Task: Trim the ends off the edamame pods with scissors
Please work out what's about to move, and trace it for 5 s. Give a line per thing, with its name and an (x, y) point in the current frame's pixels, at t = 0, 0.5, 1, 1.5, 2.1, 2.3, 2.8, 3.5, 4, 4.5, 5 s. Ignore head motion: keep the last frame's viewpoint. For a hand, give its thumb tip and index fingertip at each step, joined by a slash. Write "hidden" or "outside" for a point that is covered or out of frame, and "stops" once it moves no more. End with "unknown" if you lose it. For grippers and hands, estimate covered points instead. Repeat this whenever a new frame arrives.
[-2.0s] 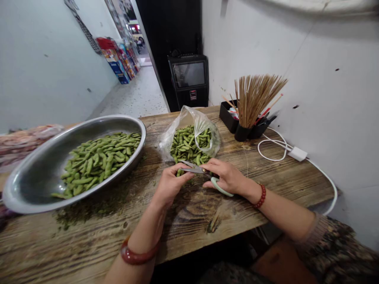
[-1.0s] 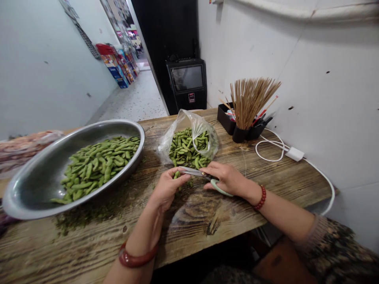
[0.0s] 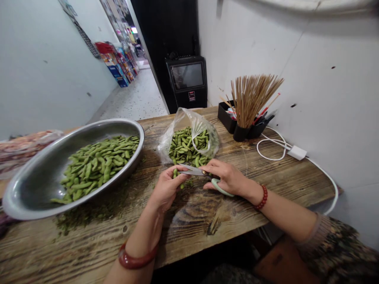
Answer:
scissors with pale green handles: (204, 173) (204, 174) (204, 173) (206, 165) (206, 165) (209, 167) (210, 164) (209, 164) (205, 167) (203, 171) (204, 171)
left hand: (190, 174)/(188, 172) (190, 174)/(188, 173) (194, 176)/(190, 175) (188, 169)/(187, 172) (190, 176)/(183, 155) (180, 169)/(180, 154) (147, 149)/(147, 146) (185, 173)/(183, 171) (187, 171)/(186, 170) (194, 175)/(197, 173) (193, 173)/(195, 172)
right hand: (206, 188)/(198, 169) (205, 188)/(199, 170) (203, 191)/(197, 170) (205, 181)/(201, 163) (207, 181)/(202, 162) (207, 181)/(202, 163) (208, 178)/(205, 160) (207, 178)/(203, 161) (205, 185)/(200, 164) (203, 190)/(196, 168) (206, 187)/(199, 169)

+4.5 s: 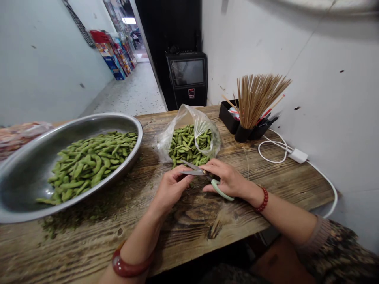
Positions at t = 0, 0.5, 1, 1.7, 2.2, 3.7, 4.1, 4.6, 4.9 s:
handful of edamame pods: (183, 169) (183, 170) (182, 171) hidden hidden (173, 171) (184, 171) hidden hidden
left hand: (196, 176)/(199, 174) (194, 175)/(197, 173) (189, 173)/(184, 169) (195, 175)/(197, 176) (196, 178)/(199, 178) (181, 172)/(178, 169) (190, 174)/(189, 168) (194, 175)/(193, 173) (194, 175)/(194, 172)
right hand: (204, 191)/(198, 169) (207, 189)/(200, 169) (205, 189)/(200, 165) (205, 188)/(199, 168) (205, 188)/(199, 169) (207, 183)/(202, 167) (205, 187)/(199, 168) stops

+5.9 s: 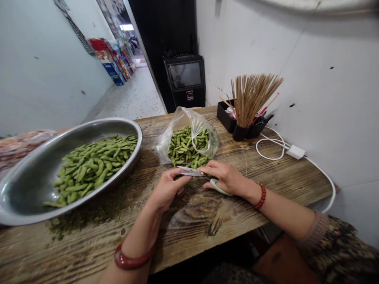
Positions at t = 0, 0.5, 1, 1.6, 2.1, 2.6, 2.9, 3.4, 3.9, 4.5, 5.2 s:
scissors with pale green handles: (203, 174) (205, 168) (202, 171) (202, 172) (203, 174) (207, 166) (208, 164) (208, 161) (230, 176) hidden (194, 119)
handful of edamame pods: hidden (179, 170) (180, 172) (184, 170) (185, 170) (176, 173) (181, 171) (188, 169) (184, 181) (156, 126) (178, 143)
left hand: (194, 177)/(193, 175) (187, 171)/(183, 172) (190, 173)/(186, 171) (193, 173)/(189, 173) (192, 174)/(189, 174) (178, 164)/(177, 171) (192, 167)/(192, 168) (193, 172)/(190, 171) (191, 185)/(189, 182) (164, 126)/(166, 125) (181, 144)/(183, 145)
right hand: (205, 187)/(197, 170) (206, 185)/(200, 165) (202, 192)/(196, 166) (202, 192)/(196, 168) (204, 189)/(197, 170) (207, 181)/(202, 164) (207, 178)/(203, 161) (208, 175)/(206, 159) (227, 195)/(220, 173) unknown

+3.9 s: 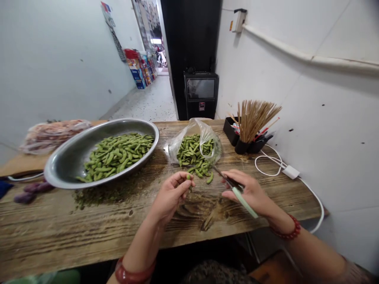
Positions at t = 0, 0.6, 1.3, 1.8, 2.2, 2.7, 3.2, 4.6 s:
scissors with pale green handles: (226, 178) (227, 101) (206, 131) (205, 150) (263, 107) (218, 147) (205, 164) (204, 163)
handful of edamame pods: (189, 176) (178, 131) (190, 146) (191, 149) (193, 148) (190, 154) (194, 161) (184, 161)
left hand: (194, 180)/(193, 178) (184, 132)/(185, 131) (192, 147)/(193, 147) (191, 151)/(191, 150) (196, 149)/(196, 147) (192, 156)/(192, 156) (196, 165)/(198, 163) (187, 164)/(187, 165)
right hand: (222, 194)/(219, 175) (213, 132)/(207, 95) (194, 155)/(193, 128) (199, 162)/(197, 144) (269, 107)/(244, 104) (210, 163)/(207, 147) (202, 178)/(200, 158) (200, 178)/(200, 160)

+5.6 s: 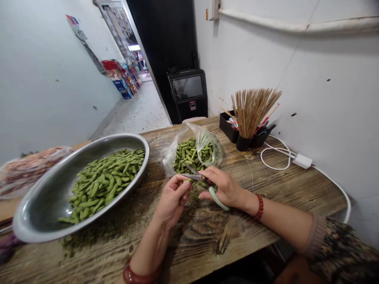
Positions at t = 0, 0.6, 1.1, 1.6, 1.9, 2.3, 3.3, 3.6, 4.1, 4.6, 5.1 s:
scissors with pale green handles: (203, 178) (204, 173) (205, 171) (205, 173) (204, 177) (202, 179) (203, 180) (204, 177) (204, 179) (203, 180) (208, 168)
handful of edamame pods: (188, 182) (172, 185) (176, 183) (179, 181) (187, 178) (186, 179) (184, 182) (179, 180) (181, 181) (181, 180) (179, 188)
left hand: (192, 182)/(188, 183) (175, 174)/(175, 178) (194, 182)/(194, 178) (189, 181)/(184, 180) (193, 181)/(191, 180) (196, 183)/(197, 179) (192, 182)/(190, 181) (185, 178)/(181, 178) (187, 179)/(185, 179) (187, 179)/(184, 179) (183, 174)/(182, 181)
right hand: (200, 200)/(197, 174) (202, 189)/(200, 171) (204, 185)/(201, 167) (204, 190)/(200, 170) (204, 198)/(199, 171) (201, 205)/(195, 175) (203, 198)/(199, 178) (203, 199)/(198, 172) (202, 203)/(197, 175) (202, 199)/(197, 177) (205, 186)/(203, 167)

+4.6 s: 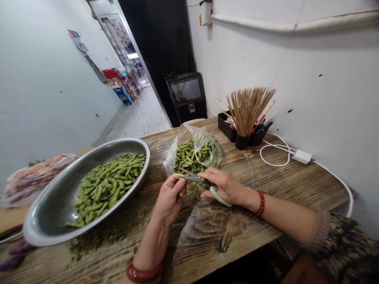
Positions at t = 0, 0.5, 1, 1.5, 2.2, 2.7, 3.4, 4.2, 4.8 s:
scissors with pale green handles: (203, 179) (207, 168) (206, 171) (205, 177) (203, 182) (203, 183) (205, 176) (203, 179) (202, 183)
handful of edamame pods: (181, 181) (179, 188) (181, 185) (183, 182) (183, 187) (184, 187) (179, 182) (184, 186) (180, 192)
left hand: (187, 179)/(185, 180) (183, 175)/(182, 182) (203, 189)/(205, 189) (192, 181)/(192, 180) (196, 184)/(197, 182) (197, 186)/(199, 184) (186, 179)/(182, 177) (192, 181)/(187, 182) (186, 177)/(184, 180)
right hand: (203, 198)/(197, 177) (205, 185)/(203, 166) (205, 186)/(201, 168) (205, 196)/(199, 173) (205, 206)/(195, 176) (204, 204)/(197, 181) (204, 199)/(199, 172) (203, 201)/(197, 177) (204, 202)/(196, 181)

